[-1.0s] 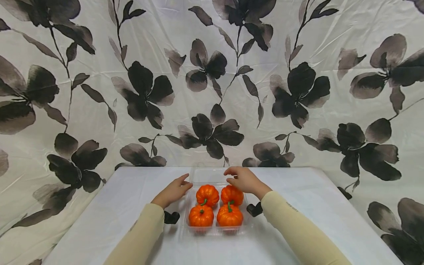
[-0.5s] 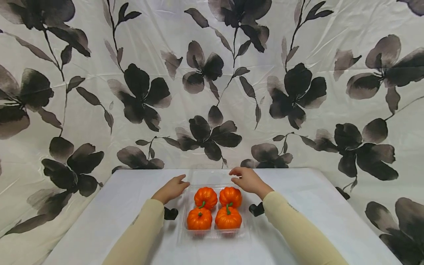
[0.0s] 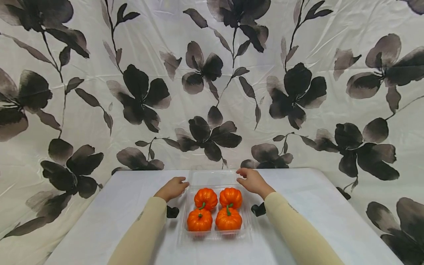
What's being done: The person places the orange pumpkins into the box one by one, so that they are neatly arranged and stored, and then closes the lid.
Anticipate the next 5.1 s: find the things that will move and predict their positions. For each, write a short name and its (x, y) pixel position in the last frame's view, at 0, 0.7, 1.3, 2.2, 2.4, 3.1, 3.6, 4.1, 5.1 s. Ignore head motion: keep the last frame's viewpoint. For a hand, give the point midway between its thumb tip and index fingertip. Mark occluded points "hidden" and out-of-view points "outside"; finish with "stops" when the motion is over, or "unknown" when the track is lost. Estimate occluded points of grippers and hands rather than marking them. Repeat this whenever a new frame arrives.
clear plastic box with hinged lid: (214, 204) (214, 204) (214, 203) (215, 202) (214, 200) (214, 197) (214, 196) stops
left hand: (182, 180) (182, 181) (182, 180) (182, 178) (182, 178) (182, 176) (182, 173) (181, 166) (180, 166)
right hand: (230, 175) (233, 177) (233, 177) (235, 173) (235, 172) (236, 172) (236, 170) (237, 163) (237, 163)

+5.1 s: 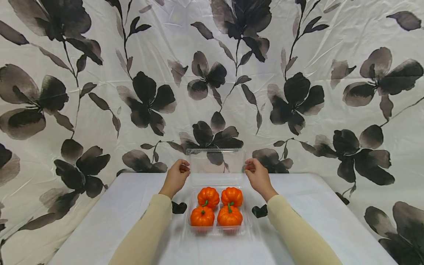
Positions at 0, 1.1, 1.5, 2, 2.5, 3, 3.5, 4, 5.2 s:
clear plastic box with hinged lid: (216, 194) (216, 195) (216, 197) (216, 201) (217, 205) stops
left hand: (184, 167) (183, 169) (182, 173) (181, 180) (179, 184) (179, 189) (181, 196) (181, 201) (182, 211)
right hand: (239, 166) (241, 171) (241, 175) (242, 182) (243, 187) (245, 192) (243, 196) (242, 198) (244, 209)

